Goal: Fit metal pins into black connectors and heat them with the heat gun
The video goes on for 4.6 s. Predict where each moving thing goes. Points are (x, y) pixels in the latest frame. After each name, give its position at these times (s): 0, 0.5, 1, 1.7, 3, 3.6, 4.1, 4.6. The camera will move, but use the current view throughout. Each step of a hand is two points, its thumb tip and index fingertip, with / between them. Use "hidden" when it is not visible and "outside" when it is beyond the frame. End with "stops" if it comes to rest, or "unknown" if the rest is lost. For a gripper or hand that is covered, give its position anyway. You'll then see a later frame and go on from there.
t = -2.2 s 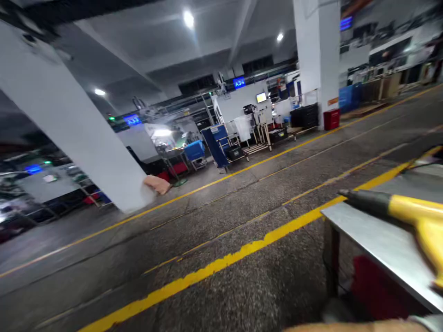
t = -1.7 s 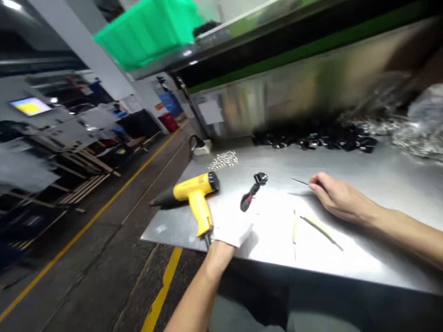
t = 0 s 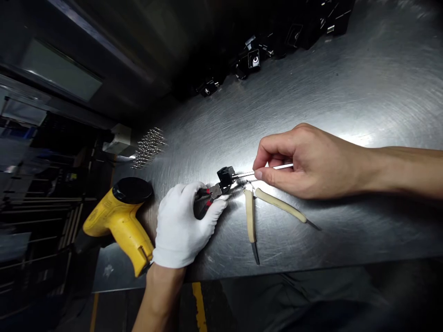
red and black handled pliers: (208, 196) (212, 191) (216, 185) (222, 184) (221, 193) (214, 197) (182, 245) (181, 241)
metal hex key: (265, 170) (264, 165) (265, 164) (264, 165) (271, 166) (270, 171) (169, 155) (123, 143)
black connector: (226, 176) (228, 172) (230, 169) (232, 166) (237, 174) (223, 172) (179, 213) (172, 212)
left hand: (223, 197)/(207, 196) (219, 194)/(206, 198) (222, 190)/(208, 201) (231, 187)/(215, 201) (229, 197)/(212, 199) (216, 201)/(209, 208) (181, 245)/(191, 238) (181, 243)/(187, 238)
right hand: (263, 174)/(260, 179) (262, 166)/(261, 175) (264, 164)/(265, 173) (266, 165)/(264, 172) (274, 167)/(275, 176) (266, 171)/(273, 175) (165, 155)/(170, 145) (122, 151)/(122, 139)

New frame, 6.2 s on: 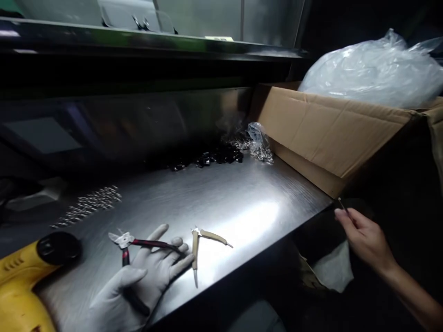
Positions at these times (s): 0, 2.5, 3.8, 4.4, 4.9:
red and black handled pliers: (132, 251) hidden (165, 278) (167, 273) (160, 284)
metal hex key: (343, 207) (184, 202) hidden hidden hidden
black connector: hidden (169, 220) (174, 245) (171, 241) (169, 245)
right hand: (329, 212)/(328, 219) (172, 222)/(171, 213) (179, 243)/(166, 239) (171, 245)/(165, 238) (177, 248)/(157, 246)

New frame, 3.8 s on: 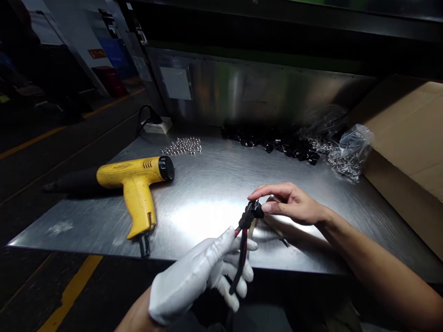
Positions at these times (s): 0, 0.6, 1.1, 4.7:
yellow heat gun: (130, 176) (130, 176) (130, 176) (276, 173)
red and black handled pliers: (243, 232) (243, 229) (240, 235) (166, 201)
black connector: (257, 209) (254, 204) (256, 208) (183, 188)
left hand: (239, 228)/(257, 251) (242, 231)/(253, 254) (252, 244)/(250, 267) (160, 203)/(168, 218)
right hand: (263, 211)/(250, 200) (259, 208)/(248, 198) (264, 214)/(248, 203) (275, 208)/(278, 205)

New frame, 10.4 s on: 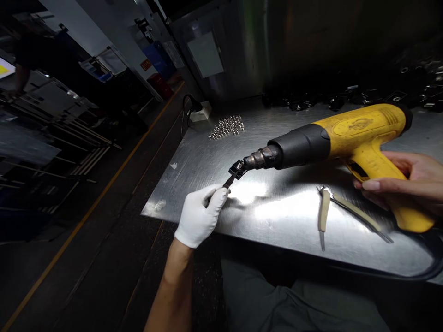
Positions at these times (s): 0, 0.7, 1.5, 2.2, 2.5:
left hand: (227, 189)/(226, 202) (227, 189)/(230, 196) stops

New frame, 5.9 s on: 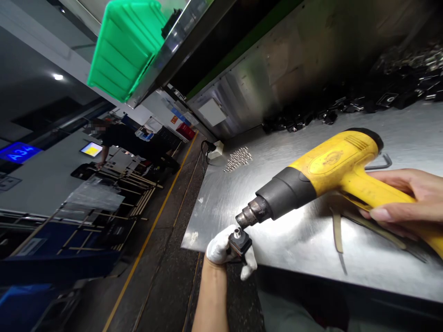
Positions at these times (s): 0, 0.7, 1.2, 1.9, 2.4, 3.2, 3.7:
yellow heat gun: hidden (246, 187) (211, 192) stops
red and black handled pliers: (234, 256) (213, 291) (215, 283) (282, 197) (285, 201) (293, 203) (295, 205)
metal hex key: hidden (336, 203) (336, 203) (349, 173) (354, 174) (356, 185) (372, 187)
black connector: (239, 242) (213, 268) (215, 256) (297, 186) (302, 192) (305, 190) (308, 194)
left hand: (222, 240)/(250, 268) (200, 297)/(236, 309) (209, 284)/(237, 282) (287, 201)/(282, 210) (293, 205)/(286, 208) (296, 209)/(287, 221) (299, 212)/(288, 220)

